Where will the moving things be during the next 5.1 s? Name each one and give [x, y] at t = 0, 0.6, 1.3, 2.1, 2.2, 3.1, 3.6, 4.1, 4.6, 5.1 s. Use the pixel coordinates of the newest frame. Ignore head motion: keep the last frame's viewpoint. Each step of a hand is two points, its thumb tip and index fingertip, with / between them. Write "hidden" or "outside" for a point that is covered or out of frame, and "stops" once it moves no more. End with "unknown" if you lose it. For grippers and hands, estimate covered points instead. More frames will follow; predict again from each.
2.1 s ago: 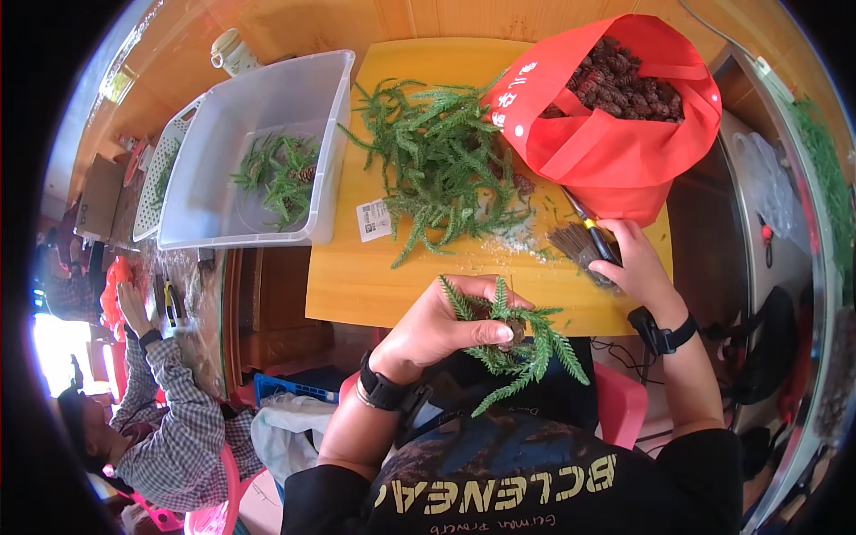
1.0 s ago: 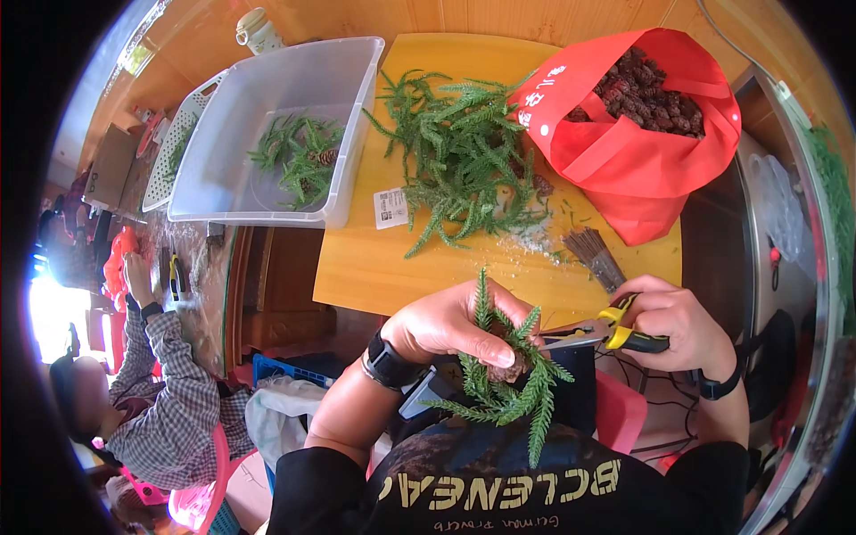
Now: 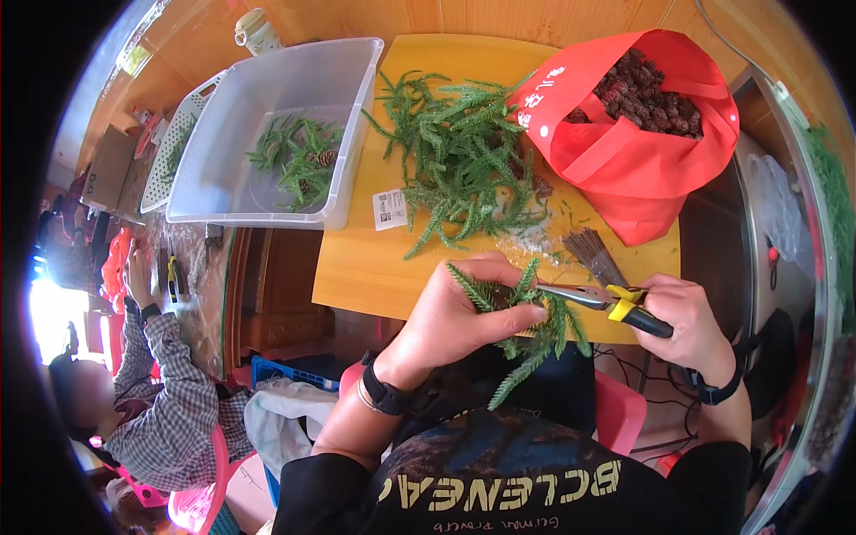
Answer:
green sprig and pine cone bundle: [524, 321] [505, 264] [503, 347] [507, 289] [508, 296] [515, 291] [517, 333] [528, 365] [534, 360] [540, 346]
yellow and black needle-nose pliers: [610, 301] [589, 289] [599, 312] [598, 298] [599, 300] [594, 295] [592, 238] [597, 231] stops
left hand: [539, 322]/[533, 302] [520, 260]/[511, 235] [517, 345]/[502, 331] [519, 285]/[509, 264] [519, 289]/[505, 268] [522, 289]/[510, 272] [528, 332]/[532, 307] [539, 365]/[543, 347] [543, 366]/[537, 341] [545, 342]/[540, 317]
right hand: [635, 328]/[659, 322] [607, 339]/[619, 336] [618, 348]/[630, 326] [624, 340]/[639, 332] [624, 342]/[636, 332] [618, 341]/[631, 331] [609, 281]/[625, 265] [573, 359]/[574, 316] [566, 343]/[575, 325] [571, 324]/[577, 297]

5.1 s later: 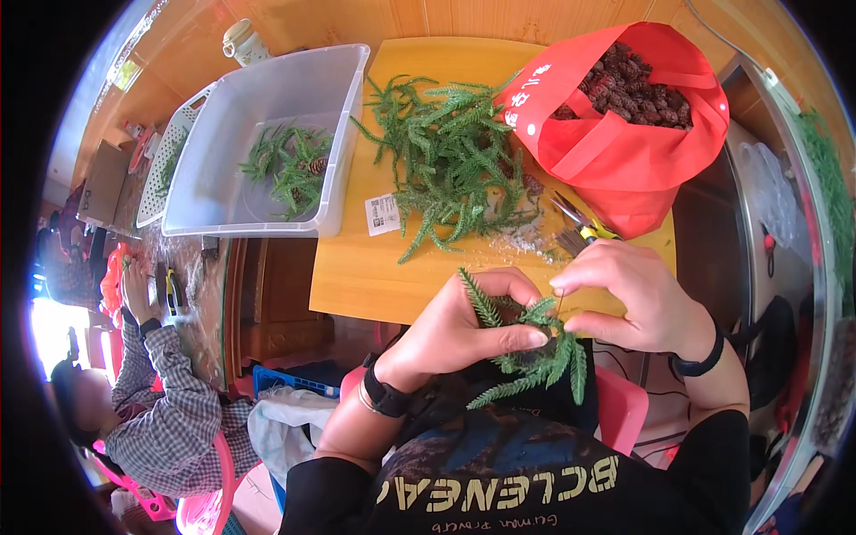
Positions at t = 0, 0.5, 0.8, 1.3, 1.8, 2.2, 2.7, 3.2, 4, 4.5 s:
green sprig and pine cone bundle: [535, 344] [522, 368] [530, 356] [520, 360] [531, 347] [522, 358] [535, 330] [534, 350] [523, 355] [539, 331]
left hand: [540, 340]/[534, 315] [538, 357]/[539, 339] [542, 356]/[540, 332] [534, 345]/[538, 330] [546, 346]/[542, 324] [538, 347]/[536, 328] [537, 319]/[527, 301] [544, 343]/[545, 322] [539, 342]/[540, 325] [544, 325]/[533, 311]
right hand: [565, 320]/[569, 293] [568, 340]/[571, 318] [572, 329]/[576, 311] [572, 332]/[562, 318] [575, 322]/[587, 303] [576, 335]/[572, 308] [579, 313]/[586, 285] [582, 324]/[590, 303] [590, 318]/[584, 314] [591, 300]/[591, 271]

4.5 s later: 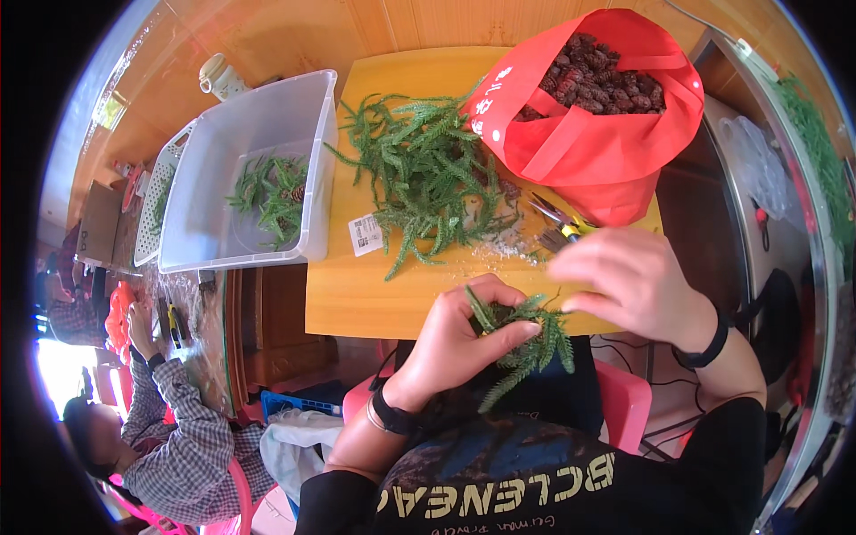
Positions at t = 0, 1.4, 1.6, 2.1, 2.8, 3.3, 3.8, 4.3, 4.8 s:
green sprig and pine cone bundle: [524, 336] [499, 330] [506, 332] [509, 335] [513, 338] [513, 332] [522, 350] [502, 329] [507, 333]
yellow and black needle-nose pliers: [566, 223] [593, 237] [575, 289] [563, 299] [564, 296] [553, 267] [551, 322] [583, 258] [565, 290]
left hand: [528, 329]/[517, 316] [500, 322]/[495, 304] [504, 320]/[498, 304] [508, 322]/[504, 307] [516, 326]/[509, 314] [518, 316]/[514, 299] [529, 350]/[524, 330] [501, 319]/[501, 301] [508, 316]/[501, 298]
right hand: [572, 300]/[569, 271] [618, 271]/[615, 268] [608, 329]/[588, 312] [599, 338]/[598, 329] [597, 335]/[599, 331] [599, 315]/[594, 307] [570, 317]/[532, 326] [587, 323]/[573, 286] [583, 341]/[562, 322]

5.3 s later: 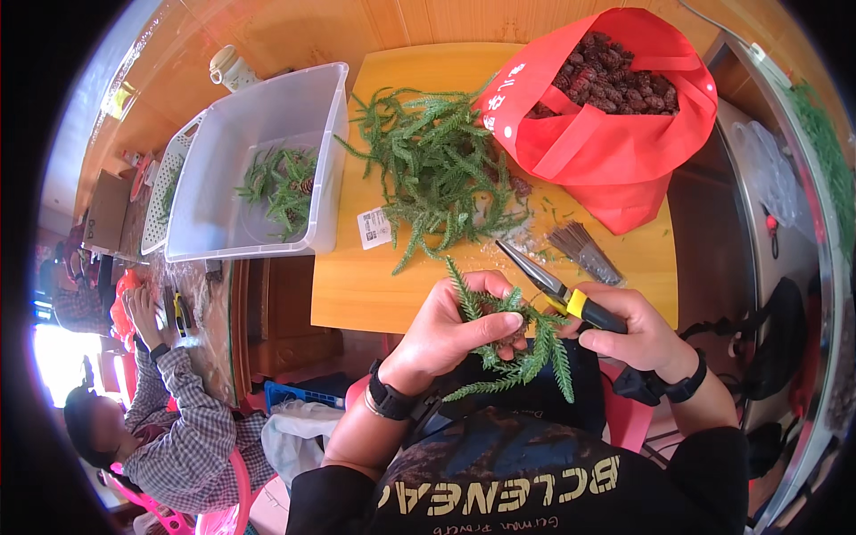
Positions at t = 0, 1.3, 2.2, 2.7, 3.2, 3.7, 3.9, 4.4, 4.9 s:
green sprig and pine cone bundle: [512, 334] [498, 321] [486, 338] [485, 335] [493, 318] [487, 323] [485, 323] stops
yellow and black needle-nose pliers: [566, 298] [588, 291] [580, 288] [583, 290] [583, 285] [582, 298] [582, 297] [587, 299] [591, 300]
left hand: [516, 317]/[511, 304] [502, 311]/[496, 297] [483, 322]/[495, 299] [485, 317]/[498, 297] [494, 308]/[497, 287] [491, 308]/[496, 291] [489, 312]/[493, 293] [491, 312]/[491, 298] [494, 315]/[486, 301]
right hand: [585, 342]/[565, 330] [607, 335]/[613, 309] [607, 322]/[595, 302] [615, 320]/[590, 309] [618, 309]/[602, 300] [605, 336]/[599, 309] [607, 334]/[605, 312] [612, 329]/[612, 311] [616, 333]/[617, 307]

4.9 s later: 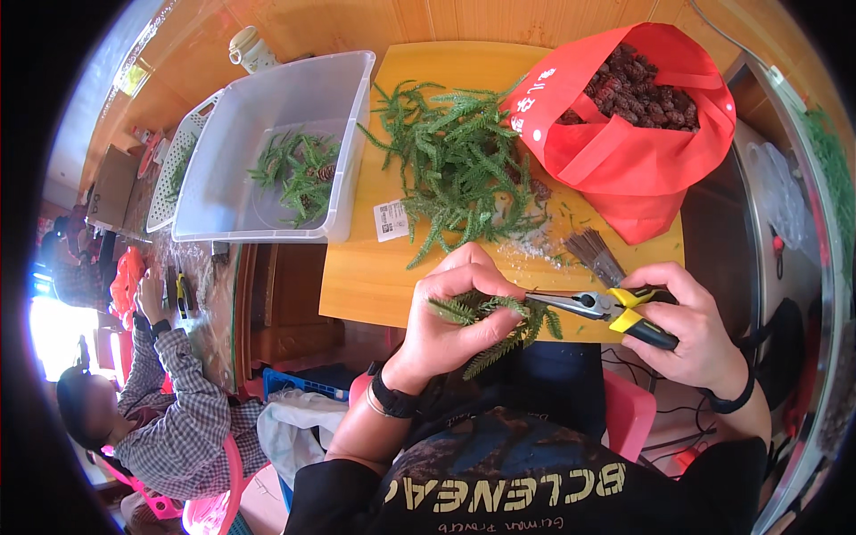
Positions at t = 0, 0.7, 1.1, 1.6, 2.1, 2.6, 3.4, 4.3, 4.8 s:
green sprig and pine cone bundle: [502, 320] [498, 314] [509, 314] [510, 329] [492, 349] [484, 327] [491, 322] [485, 312] [486, 316]
yellow and black needle-nose pliers: [609, 308] [615, 318] [620, 341] [613, 358] [605, 389] [622, 299] [581, 315] [596, 287] [583, 300]
left hand: [515, 316]/[509, 302] [510, 318]/[512, 304] [516, 336]/[528, 319] [528, 356]/[527, 343] [500, 382]/[515, 369] [498, 326]/[490, 309] [504, 310]/[491, 299] [499, 304]/[488, 293] [504, 309]/[494, 296]
right hand: [630, 341]/[634, 316] [638, 351]/[644, 324] [658, 380]/[654, 358] [658, 385]/[640, 397] [659, 411]/[617, 427] [647, 363]/[647, 348] [617, 345]/[600, 336] [615, 340]/[599, 321] [616, 332]/[599, 305]

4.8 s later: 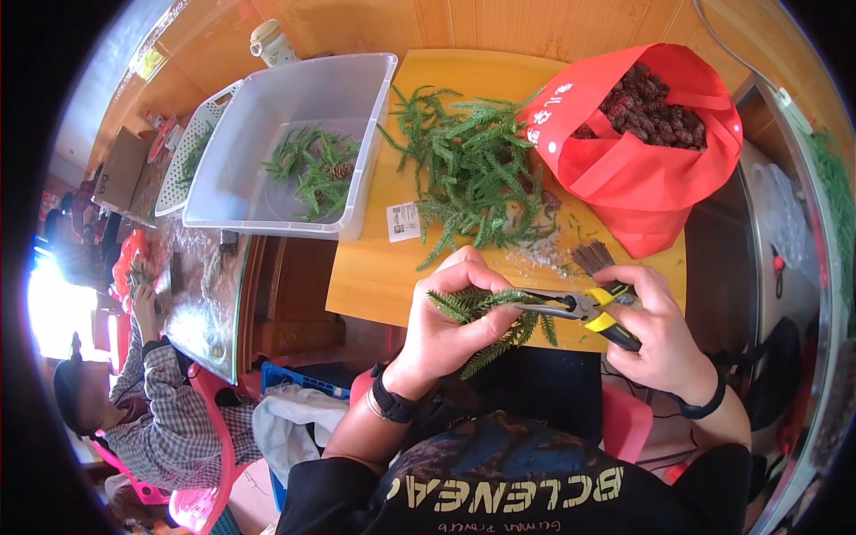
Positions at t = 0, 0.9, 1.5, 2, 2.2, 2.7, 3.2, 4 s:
green sprig and pine cone bundle: [496, 317] [494, 320] [505, 340] [508, 337] [511, 336] [516, 342] [517, 357] [531, 378]
yellow and black needle-nose pliers: [588, 308] [596, 315] [597, 323] [602, 323] [602, 319] [613, 316] [616, 315] [625, 340]
left hand: [514, 312]/[505, 298] [509, 320]/[508, 302] [518, 331]/[511, 323] [524, 328]/[520, 320] [527, 329]/[520, 318] [530, 340]/[526, 321] [531, 362]/[532, 339] [540, 379]/[541, 355]
right hand: [619, 340]/[604, 313] [605, 348]/[620, 324] [605, 354]/[618, 329] [613, 349]/[622, 327] [613, 352]/[622, 326] [640, 334]/[639, 313] [655, 329]/[640, 303] [652, 369]/[639, 348]

